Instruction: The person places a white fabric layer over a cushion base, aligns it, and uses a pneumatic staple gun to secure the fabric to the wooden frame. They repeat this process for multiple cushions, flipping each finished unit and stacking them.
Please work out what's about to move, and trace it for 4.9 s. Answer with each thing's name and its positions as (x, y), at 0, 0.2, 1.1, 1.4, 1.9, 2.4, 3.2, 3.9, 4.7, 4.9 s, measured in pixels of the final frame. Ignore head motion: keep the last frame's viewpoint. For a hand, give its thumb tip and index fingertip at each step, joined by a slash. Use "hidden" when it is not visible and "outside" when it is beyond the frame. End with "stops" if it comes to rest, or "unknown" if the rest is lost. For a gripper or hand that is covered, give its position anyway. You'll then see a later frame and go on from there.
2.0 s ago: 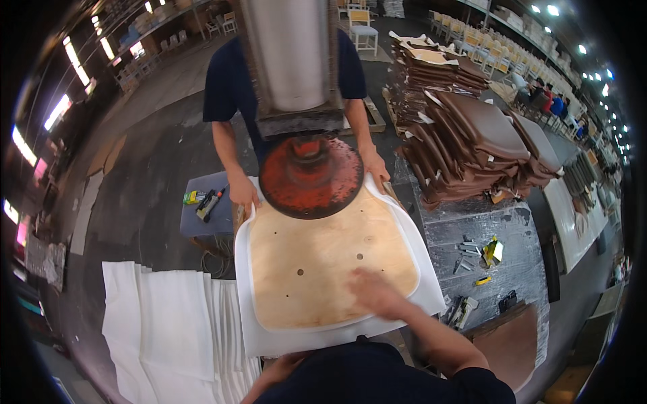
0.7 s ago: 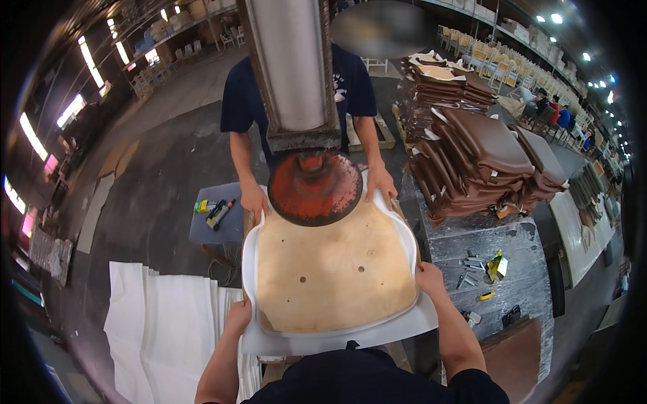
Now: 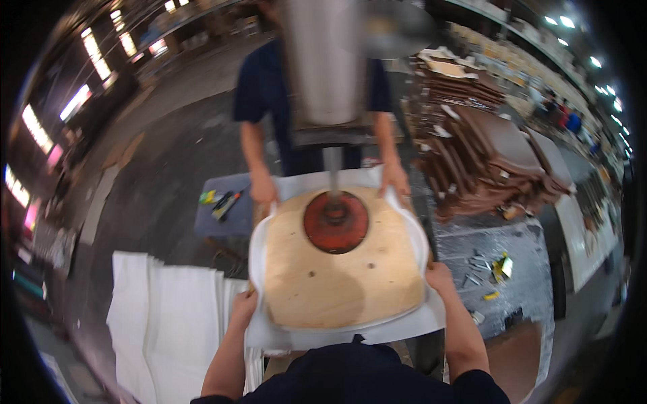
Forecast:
left hand: (258, 287)/(256, 296) (258, 287)/(257, 296) (260, 285)/(258, 296) (258, 284)/(258, 302) (259, 282)/(262, 298) (261, 288)/(256, 296) (341, 320)/(335, 310) (341, 322)/(331, 311) (329, 328)/(335, 312) (321, 347)/(324, 337)
right hand: (421, 265)/(425, 267) (421, 265)/(425, 269) (420, 263)/(428, 274) (420, 263)/(426, 275) (418, 259)/(424, 270) (416, 258)/(425, 266) (418, 261)/(427, 270) (421, 260)/(425, 260) (442, 262)/(445, 259) (443, 302)/(439, 308)

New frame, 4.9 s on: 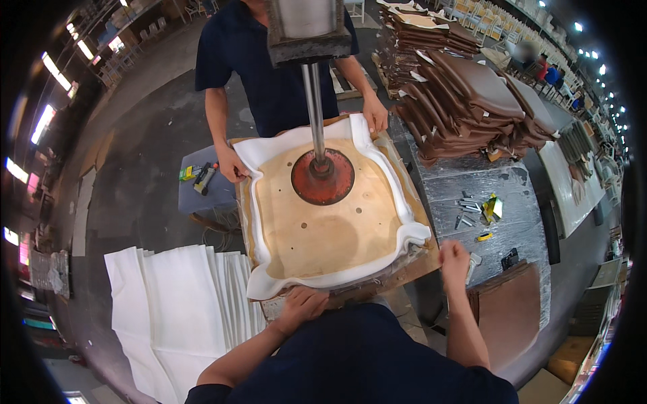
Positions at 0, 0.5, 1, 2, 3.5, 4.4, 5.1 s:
plywood seat with white padding and brown cover: (328, 209) (328, 209) (324, 208) (314, 213) (313, 205) (312, 211) (316, 208)
left hand: (326, 302)/(328, 290) (319, 280)/(327, 283) (326, 284)/(332, 286) (335, 273)/(342, 273) (371, 269)/(380, 269) (381, 266)/(391, 275) (395, 252)/(407, 261)
right hand: (444, 241)/(440, 248) (364, 278)/(360, 262) (360, 274)/(352, 263) (356, 266)/(337, 258) (377, 261)/(348, 247) (377, 253)/(350, 249) (391, 249)/(359, 247)

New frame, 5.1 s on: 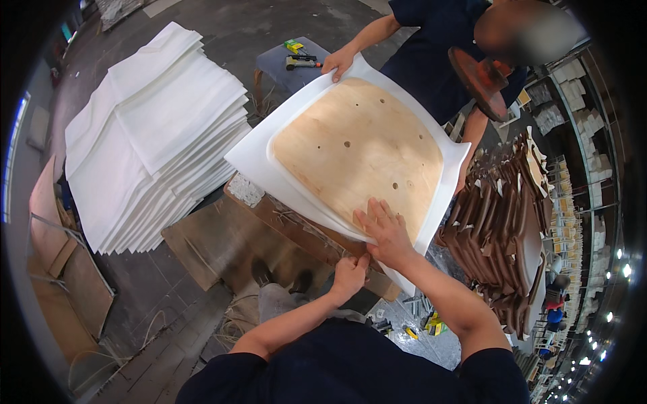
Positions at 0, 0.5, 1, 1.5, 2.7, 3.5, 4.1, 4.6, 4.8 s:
plywood seat with white padding and brown cover: (361, 151) (360, 152) (359, 150) (367, 154) (363, 159) (362, 165) (363, 165) (370, 160) (371, 159)
left hand: (368, 251)/(367, 268) (356, 255)/(354, 271) (270, 168)/(281, 179) (247, 179)/(253, 180) (278, 111)/(276, 120) (274, 120)/(269, 131) (272, 128)/(263, 139) (279, 115)/(277, 106) (321, 145)/(328, 123)
right hand: (369, 244)/(356, 211) (371, 245)/(357, 212) (311, 208)/(304, 168) (308, 217)/(310, 179) (410, 239)/(414, 243) (406, 241)/(405, 253) (409, 245)/(404, 256) (422, 240)/(424, 241) (398, 207)/(411, 198)

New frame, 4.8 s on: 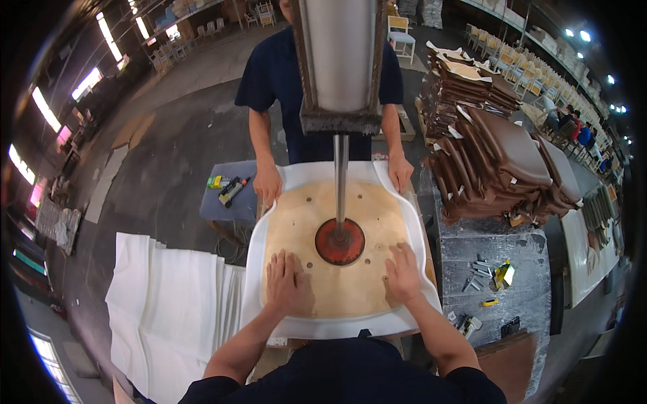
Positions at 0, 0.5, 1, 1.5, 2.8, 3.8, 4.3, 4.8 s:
left hand: (297, 272)/(288, 253) (308, 271)/(304, 253) (308, 275)/(304, 257) (307, 279)/(305, 261) (321, 306)/(316, 303) (358, 310)/(351, 308) (331, 321)/(324, 313) (357, 299)/(356, 291)
right hand: (388, 263)/(392, 248) (378, 269)/(384, 248) (378, 267)/(382, 250) (378, 270)/(382, 250) (341, 306)/(347, 305) (377, 303)/(382, 302) (375, 306)/(380, 303) (413, 295)/(413, 289)

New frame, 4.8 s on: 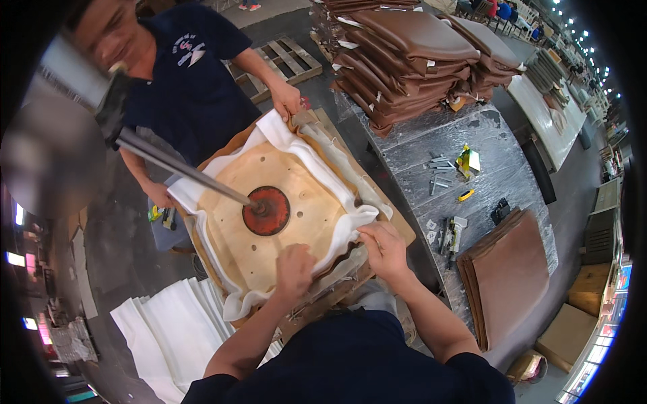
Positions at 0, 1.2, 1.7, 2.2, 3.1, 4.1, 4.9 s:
gray pneumatic staple gun: (452, 234) (449, 238) (457, 237) (412, 270) (352, 245) (351, 242) (364, 256)
left hand: (309, 260)/(305, 252) (321, 280)/(316, 270) (329, 269)/(323, 264) (339, 255)/(332, 254) (344, 247)/(339, 246) (336, 248)/(333, 245) (301, 290)/(297, 285)
right hand: (360, 233)/(357, 227) (450, 241)/(459, 239) (453, 238)/(462, 231) (403, 275)/(408, 254) (346, 256)/(352, 254) (345, 253)/(351, 249) (349, 270)/(354, 241)

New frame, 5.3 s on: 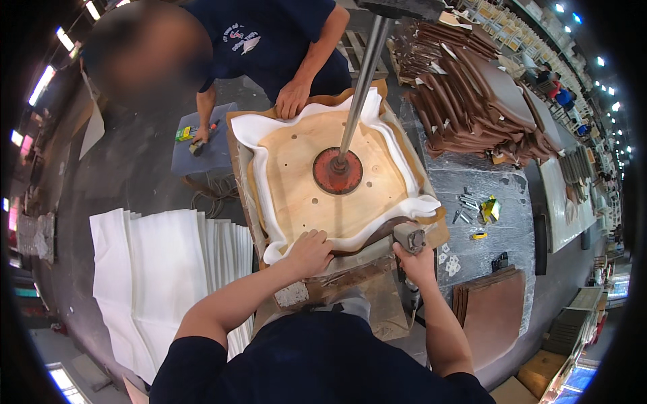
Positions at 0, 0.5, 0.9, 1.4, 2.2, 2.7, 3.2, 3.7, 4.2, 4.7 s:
gray pneumatic staple gun: (408, 240) (410, 241) (409, 249) (363, 258) (360, 254) (416, 239) (409, 227) (406, 224) (406, 221) (405, 231)
left hand: (331, 259)/(327, 252) (334, 259)/(330, 254) (338, 257)/(332, 255) (341, 252)/(335, 251) (340, 248)/(337, 248) (386, 238)/(379, 227) (388, 231)/(384, 228) (387, 230)/(385, 227) (386, 237)/(380, 230) (383, 234)/(382, 229)
right hand: (394, 249)/(405, 228) (395, 247)/(407, 226) (391, 256)/(402, 236) (349, 264)/(359, 247) (350, 264)/(355, 248) (403, 246)/(411, 226) (399, 237)/(404, 233) (397, 234)/(402, 221) (398, 235)/(404, 227) (394, 241)/(400, 231)

